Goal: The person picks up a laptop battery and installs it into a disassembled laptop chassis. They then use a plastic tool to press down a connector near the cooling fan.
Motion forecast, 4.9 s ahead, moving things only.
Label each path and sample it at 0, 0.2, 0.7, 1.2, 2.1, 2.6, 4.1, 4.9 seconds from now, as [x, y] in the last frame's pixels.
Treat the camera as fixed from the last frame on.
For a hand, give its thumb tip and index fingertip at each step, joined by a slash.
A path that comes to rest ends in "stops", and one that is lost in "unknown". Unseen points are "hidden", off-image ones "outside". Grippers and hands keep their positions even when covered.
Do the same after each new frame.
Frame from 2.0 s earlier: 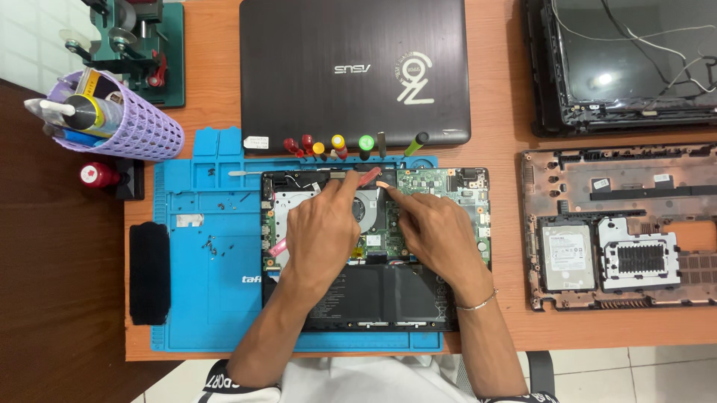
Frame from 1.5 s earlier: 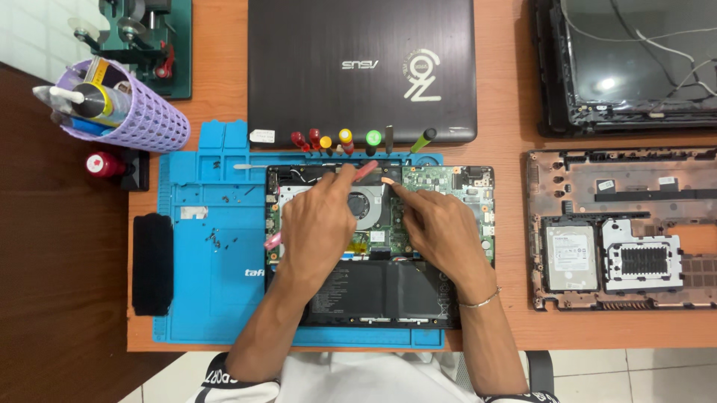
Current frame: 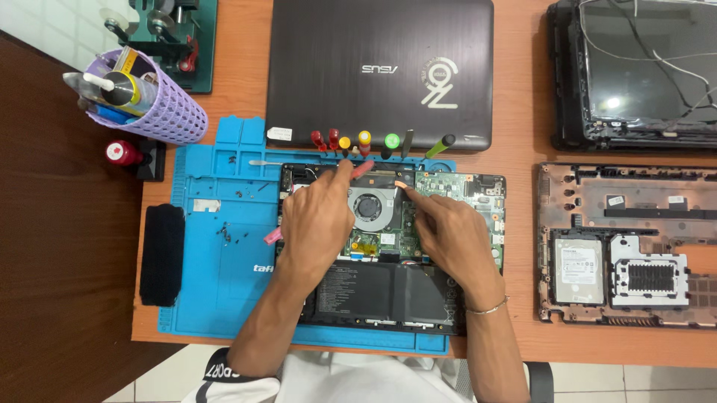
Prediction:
pink plastic brush: [361, 170] [366, 170] [363, 172] [352, 174] [361, 172] [371, 172] [342, 169] [357, 168]
left hand: [335, 196]/[343, 175] [342, 195]/[351, 165] [339, 195]/[352, 155] [328, 196]/[339, 171] [336, 190]/[348, 171] [342, 194]/[365, 166] [317, 191]/[326, 166] [332, 192]/[346, 159]

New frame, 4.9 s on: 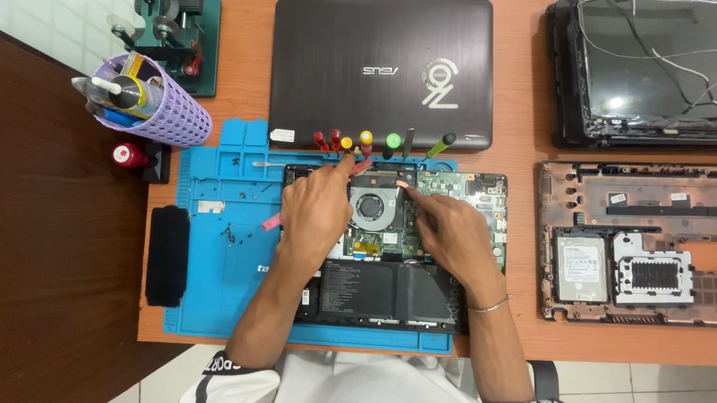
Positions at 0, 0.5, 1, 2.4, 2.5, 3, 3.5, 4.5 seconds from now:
pink plastic brush: [360, 167] [369, 171] [386, 171] [378, 226] [378, 230] [364, 220] [361, 221] [352, 205]
left hand: [336, 190]/[349, 158] [341, 191]/[355, 170] [359, 185]/[371, 170] [350, 235]/[365, 222] [350, 238]/[359, 229] [334, 232]/[345, 222] [329, 237]/[342, 224] [319, 224]/[334, 206]
right hand: [421, 216]/[410, 188] [421, 214]/[410, 188] [422, 215]/[411, 186] [420, 212]/[408, 186] [421, 212]/[409, 186] [420, 212]/[410, 187] [401, 224]/[381, 202] [400, 229]/[377, 203]

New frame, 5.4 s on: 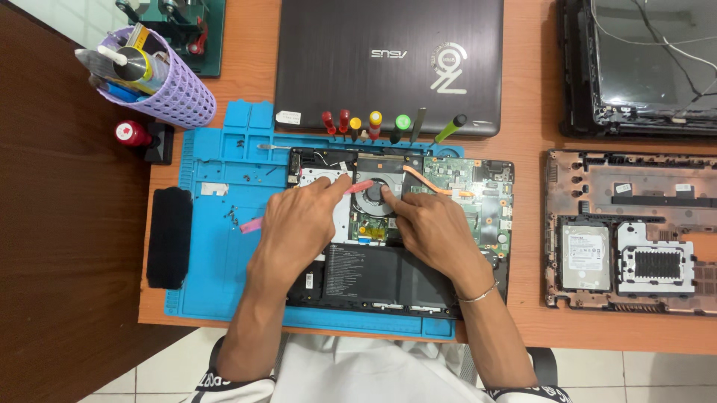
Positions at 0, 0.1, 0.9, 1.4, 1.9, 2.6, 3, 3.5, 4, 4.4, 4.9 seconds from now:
left hand: [324, 203]/[345, 179] [333, 197]/[353, 177] [316, 210]/[336, 185] [321, 204]/[340, 184] [323, 203]/[342, 179] [332, 197]/[351, 172] [329, 200]/[351, 174] [322, 206]/[343, 182] [329, 202]/[348, 173] [331, 201]/[350, 172] [337, 195]/[355, 173]

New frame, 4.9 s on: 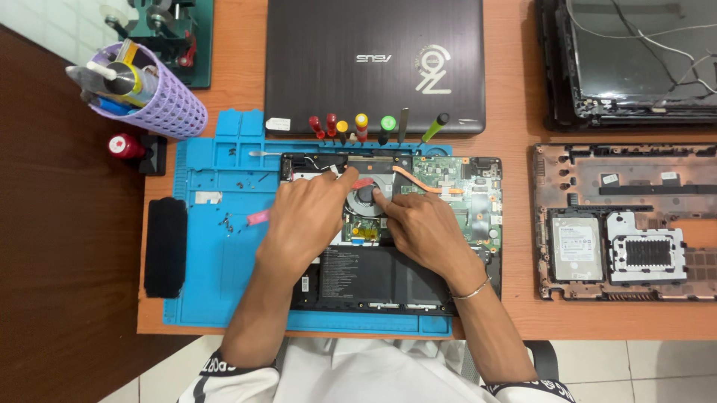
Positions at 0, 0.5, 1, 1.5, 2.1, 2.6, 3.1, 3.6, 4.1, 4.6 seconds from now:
pink plastic brush: [361, 184] [353, 188] [368, 204] [344, 202] [364, 217] [371, 219] [369, 222] [371, 223] [386, 223] [365, 233]
left hand: [330, 198]/[347, 175] [322, 203]/[340, 177] [342, 210]/[359, 193] [319, 214]/[319, 212] [330, 233]/[347, 219] [334, 236]/[352, 221] [345, 231]/[348, 224] [342, 233]/[350, 226] [351, 235]/[365, 222] [341, 239]/[343, 236]
right hand: [393, 218]/[376, 194] [393, 218]/[377, 195] [415, 203]/[409, 198] [414, 203]/[406, 192] [412, 199]/[408, 188] [413, 201]/[407, 188] [412, 197]/[408, 186] stops

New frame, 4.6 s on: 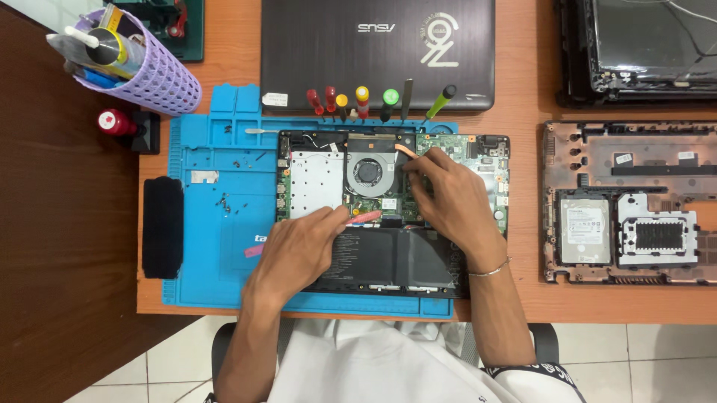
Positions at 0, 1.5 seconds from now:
left hand: [338, 225]/[340, 222] [332, 239]/[357, 222]

